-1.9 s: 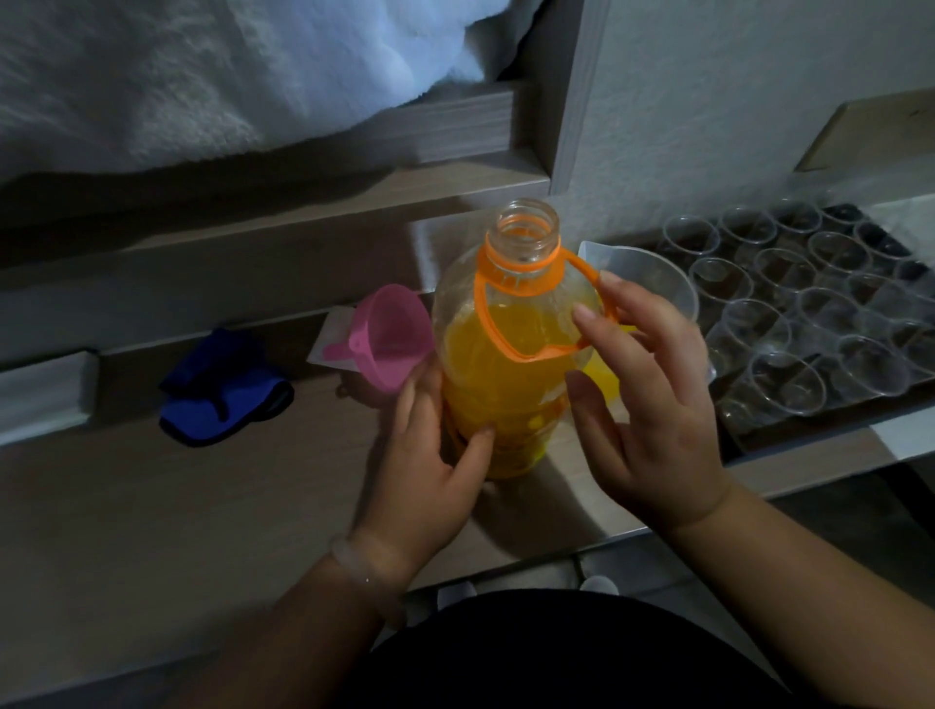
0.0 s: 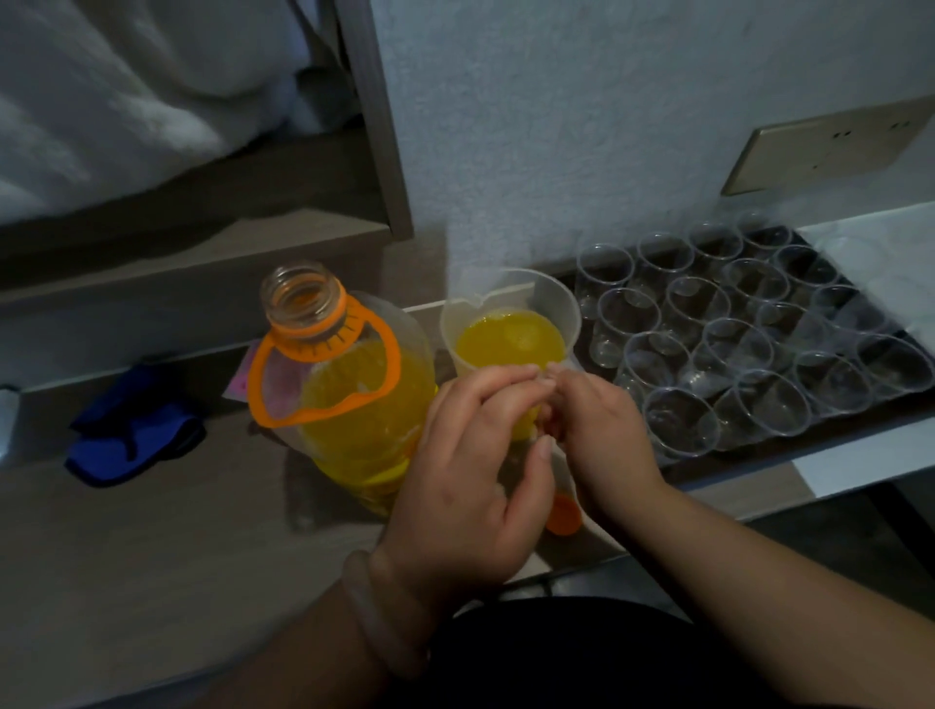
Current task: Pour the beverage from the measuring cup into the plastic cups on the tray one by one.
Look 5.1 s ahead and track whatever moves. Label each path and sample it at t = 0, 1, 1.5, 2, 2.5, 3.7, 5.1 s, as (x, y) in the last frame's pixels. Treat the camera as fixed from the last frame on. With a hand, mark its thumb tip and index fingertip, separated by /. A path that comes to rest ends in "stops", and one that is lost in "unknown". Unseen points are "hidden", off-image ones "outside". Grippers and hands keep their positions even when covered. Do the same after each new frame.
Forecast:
translucent measuring cup: (510, 342) (767, 181) (809, 148) (871, 120) (875, 119) (802, 154) (808, 165)
clear plastic cup: (602, 279) (602, 279) (602, 279) (602, 279) (608, 274) (645, 206) (642, 218)
left hand: (540, 431)/(542, 373) (609, 281)/(591, 245) (595, 267)/(584, 227) (615, 251)/(607, 208) (647, 262)/(594, 231) (676, 230)/(637, 154) (662, 243)/(629, 171)
right hand: (553, 364)/(542, 397) (833, 167)/(885, 229) (902, 132)/(924, 192) outside outside (843, 78)/(879, 99) (806, 71)/(822, 110)

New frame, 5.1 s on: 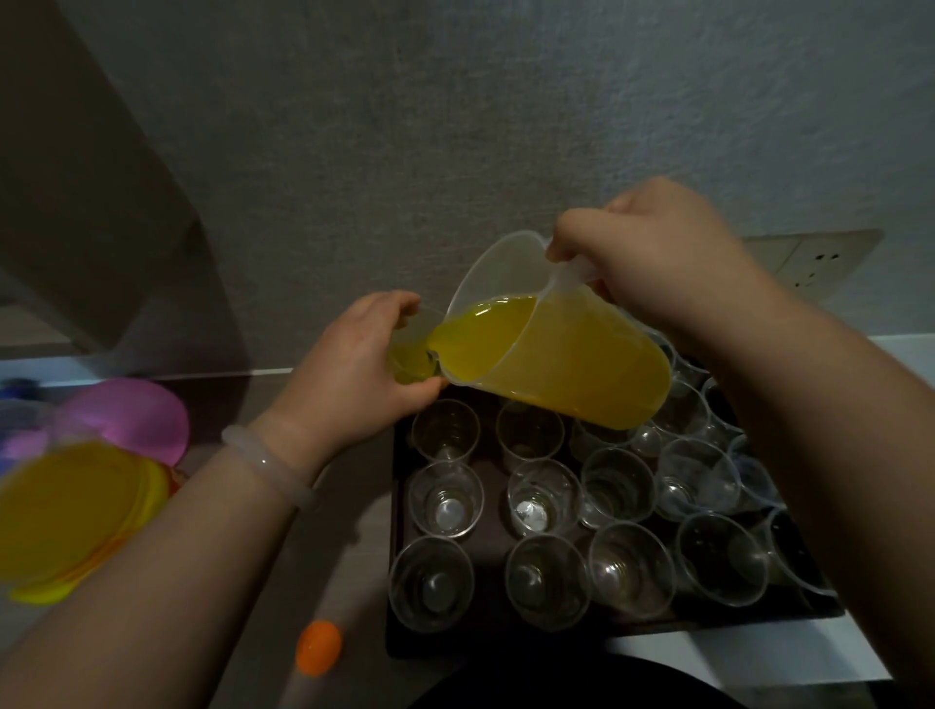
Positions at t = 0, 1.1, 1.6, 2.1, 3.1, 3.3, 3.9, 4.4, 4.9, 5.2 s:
translucent measuring cup: (552, 336) (548, 330) (552, 323) (579, 314) (596, 319) (600, 320) (630, 317) (654, 314) (663, 309) (630, 315)
clear plastic cup: (415, 349) (414, 346) (417, 334) (439, 347) (443, 372) (443, 372) (449, 394) stops
clear plastic cup: (512, 375) (512, 375) (512, 375) (512, 375) (512, 375) (512, 375) (512, 375) (517, 369) (481, 329) (487, 321)
left hand: (440, 378)/(421, 292) (442, 377)/(419, 289) (443, 364)/(413, 278) (443, 370)/(448, 305) (437, 387)/(467, 327) (435, 389)/(467, 327) (496, 367)/(533, 313) (524, 390)/(536, 322) (499, 357)/(492, 282) (509, 351)/(502, 268)
right hand: (537, 233)/(573, 276) (530, 222)/(565, 256) (603, 233)/(625, 277) (683, 254)/(688, 305) (702, 280)/(695, 326) (708, 278)/(697, 328) (744, 271)/(721, 322) (768, 288)/(734, 303) (769, 255)/(782, 300) (715, 235)/(700, 283)

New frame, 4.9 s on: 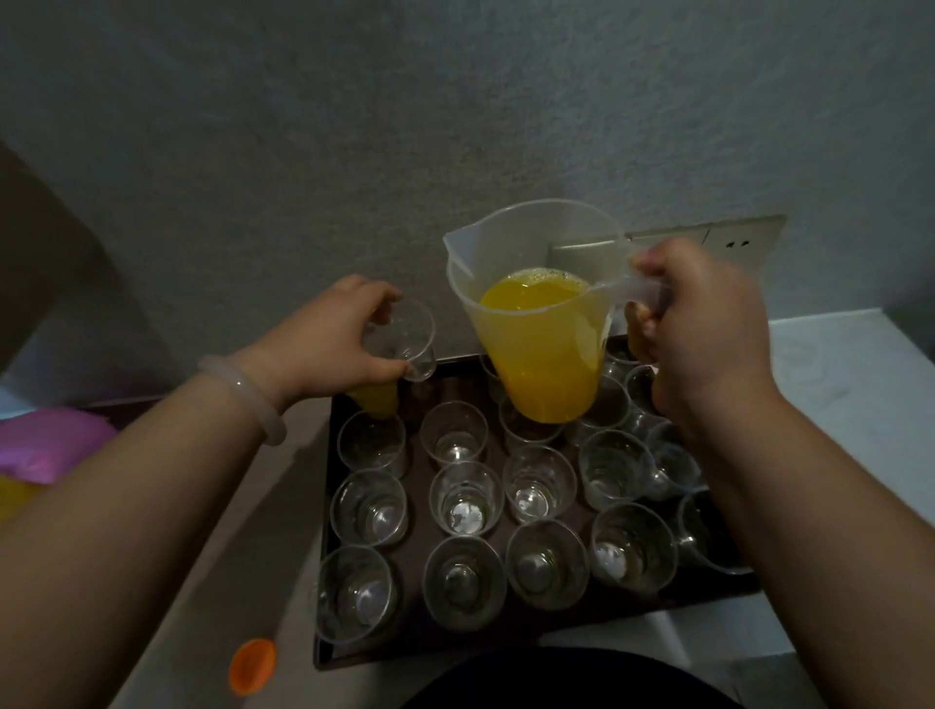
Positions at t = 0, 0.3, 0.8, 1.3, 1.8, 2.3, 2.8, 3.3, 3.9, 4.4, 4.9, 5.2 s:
translucent measuring cup: (539, 308) (511, 316) (514, 317) (517, 324) (518, 326) (521, 327) (537, 307) (568, 298) (574, 291) (613, 281) (628, 284) (639, 283)
clear plastic cup: (400, 336) (401, 329) (406, 330) (410, 336) (407, 337) (406, 339) (422, 349) (439, 372) (434, 375) (436, 374) (441, 392) (441, 392)
left hand: (410, 364)/(403, 289) (415, 358)/(407, 275) (426, 366)/(419, 283) (428, 370)/(421, 294) (426, 371)/(417, 294) (427, 369)/(417, 294) (432, 370)/(415, 310) (440, 397)/(439, 331) (433, 388)/(435, 317) (443, 384)/(436, 316) (496, 384)/(515, 313) (505, 385)/(514, 317)
right hand: (632, 251)/(639, 295) (575, 234)/(574, 281) (504, 207)/(543, 242) (485, 215)/(534, 245) (482, 214)/(537, 245) (494, 214)/(536, 249) (625, 235)/(611, 278) (670, 261)/(659, 303) (676, 257)/(654, 316) (719, 258)/(718, 317) (734, 265)/(728, 322) (743, 265)/(734, 322)

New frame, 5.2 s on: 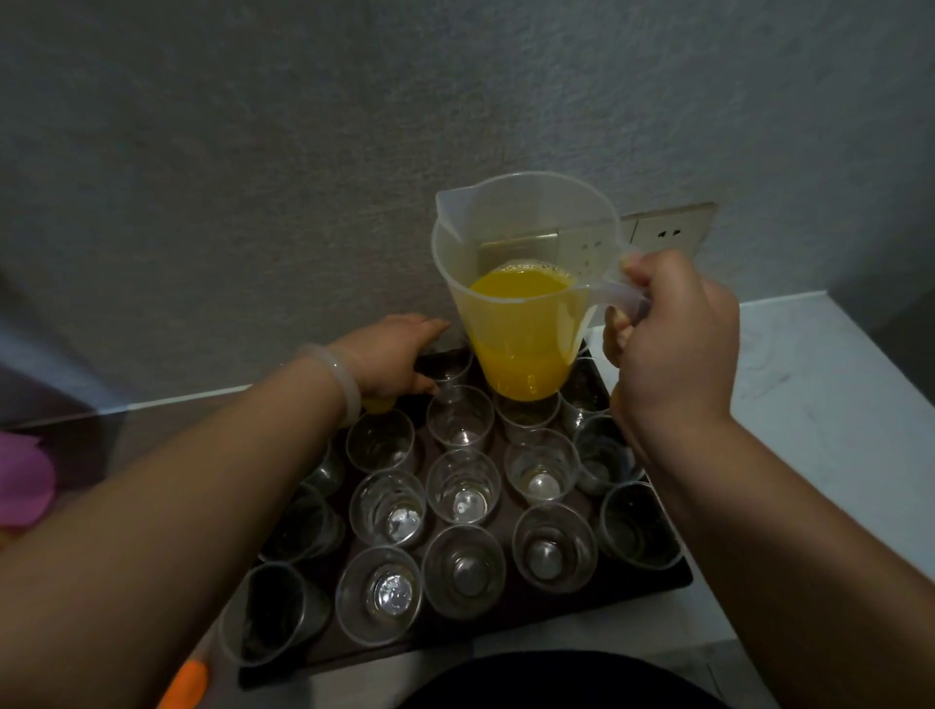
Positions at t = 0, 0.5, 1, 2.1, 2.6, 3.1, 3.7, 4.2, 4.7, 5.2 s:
translucent measuring cup: (526, 285) (508, 278) (474, 311) (469, 308) (467, 304) (461, 308) (493, 272) (538, 283) (544, 282) (526, 290)
clear plastic cup: (443, 358) (402, 327) (372, 329) (370, 347) (365, 345) (359, 344) (394, 340) (430, 357) (428, 372) (425, 370)
left hand: (438, 387)/(449, 317) (410, 342)/(401, 280) (393, 355)/(383, 287) (386, 376)/(381, 307) (381, 372)/(378, 301) (374, 369)/(366, 299) (405, 365)/(397, 282) (431, 383)/(446, 316) (427, 388)/(446, 325) (424, 397)/(445, 311)
right hand: (628, 263)/(617, 323) (610, 239)/(608, 299) (509, 216)/(551, 275) (422, 200)/(475, 224) (416, 192)/(473, 223) (436, 188)/(480, 232) (579, 193)/(580, 227) (647, 193)/(657, 257) (647, 204)/(664, 260) (625, 217)/(622, 274)

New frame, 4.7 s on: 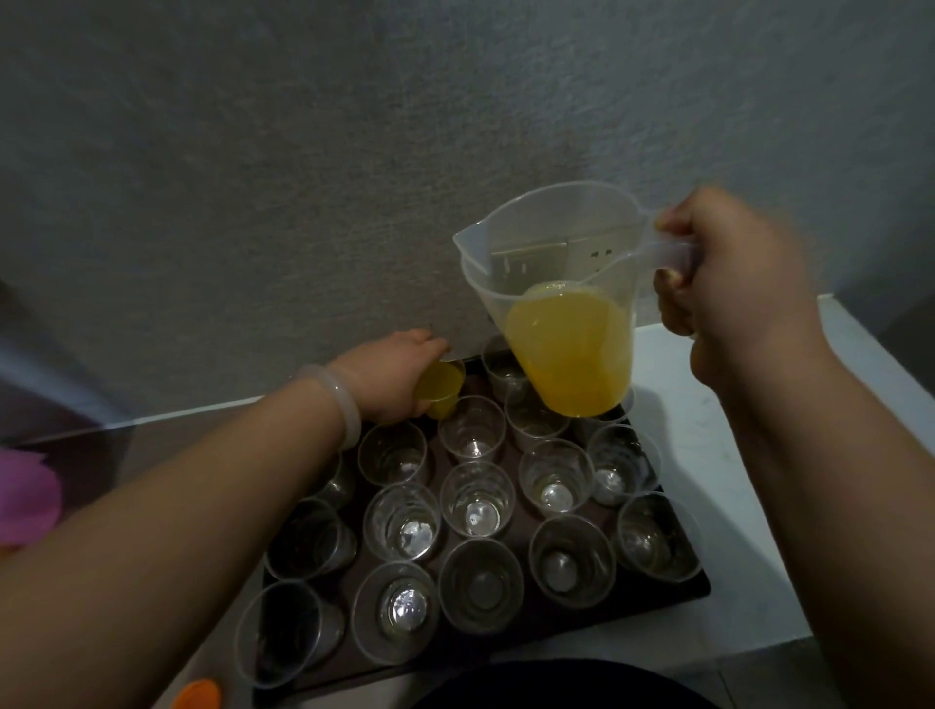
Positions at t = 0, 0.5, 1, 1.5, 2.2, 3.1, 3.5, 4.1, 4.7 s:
translucent measuring cup: (560, 295) (540, 303) (571, 304) (598, 279) (657, 252) (606, 259) (620, 275) (627, 268) (626, 266)
clear plastic cup: (504, 364) (504, 364) (504, 364) (504, 364) (519, 353) (482, 309) (488, 327) stops
left hand: (436, 399)/(454, 335) (433, 408)/(452, 322) (434, 381)/(453, 320) (442, 371)/(459, 316) (510, 378)/(531, 310) (503, 342)/(479, 256) (514, 357)/(491, 274) (512, 362)/(485, 285) (509, 359)/(481, 286)
right hand: (663, 217)/(682, 274) (640, 230)/(639, 287) (674, 231)/(671, 284) (724, 229)/(723, 283) (774, 213)/(776, 267) (677, 167)/(678, 219) (603, 163)/(649, 195) (581, 167)/(650, 182) (581, 159)/(657, 174)

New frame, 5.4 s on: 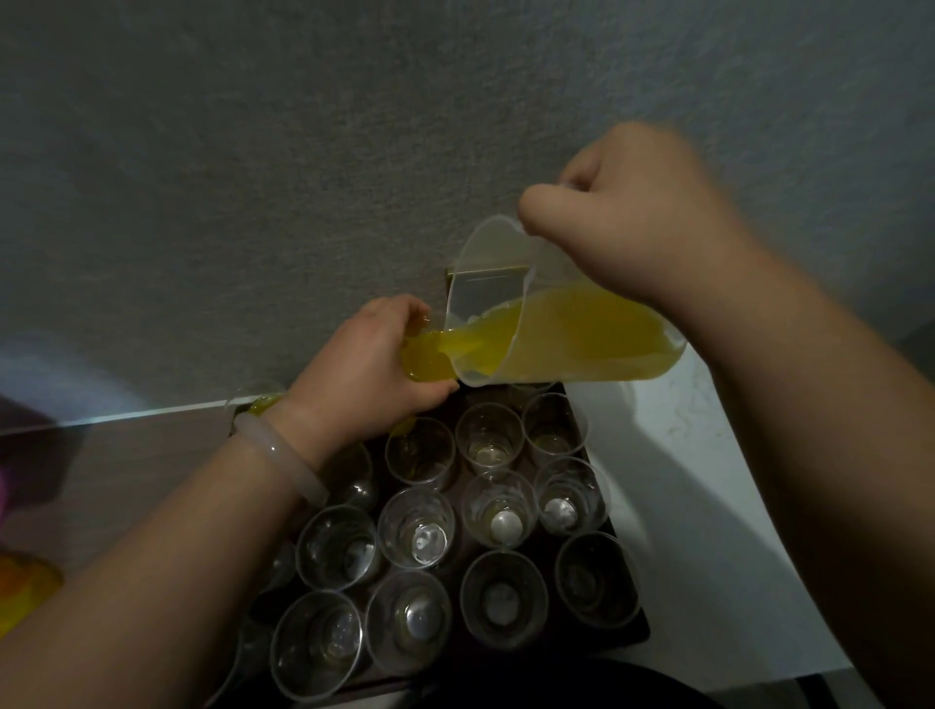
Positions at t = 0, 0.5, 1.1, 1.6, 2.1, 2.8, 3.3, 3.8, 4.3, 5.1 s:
translucent measuring cup: (558, 314) (555, 298) (584, 290) (593, 290) (604, 290) (634, 294) (671, 292) (675, 303) (620, 324) (622, 323)
clear plastic cup: (431, 352) (436, 347) (454, 356) (457, 378) (457, 383) (470, 404) (470, 404) (470, 404) (470, 404) hidden
clear plastic cup: (525, 372) (525, 372) (525, 372) (525, 372) (525, 372) (525, 372) (537, 365) (527, 351) (486, 338) (479, 357)
left hand: (457, 384)/(434, 308) (458, 376)/(431, 298) (460, 385)/(470, 306) (445, 399)/(476, 339) (449, 403)/(478, 333) (510, 370)/(527, 314) (530, 386)/(555, 317) (535, 377)/(532, 292) (510, 368)/(498, 288) (508, 393)/(488, 303)
right hand: (521, 200)/(600, 224) (635, 196)/(640, 248) (715, 210)/(708, 266) (720, 215)/(708, 266) (730, 220)/(741, 264) (772, 239)/(761, 292) (808, 251)/(782, 294) (790, 271)/(765, 308) (719, 243)/(719, 292) (595, 203)/(674, 230)

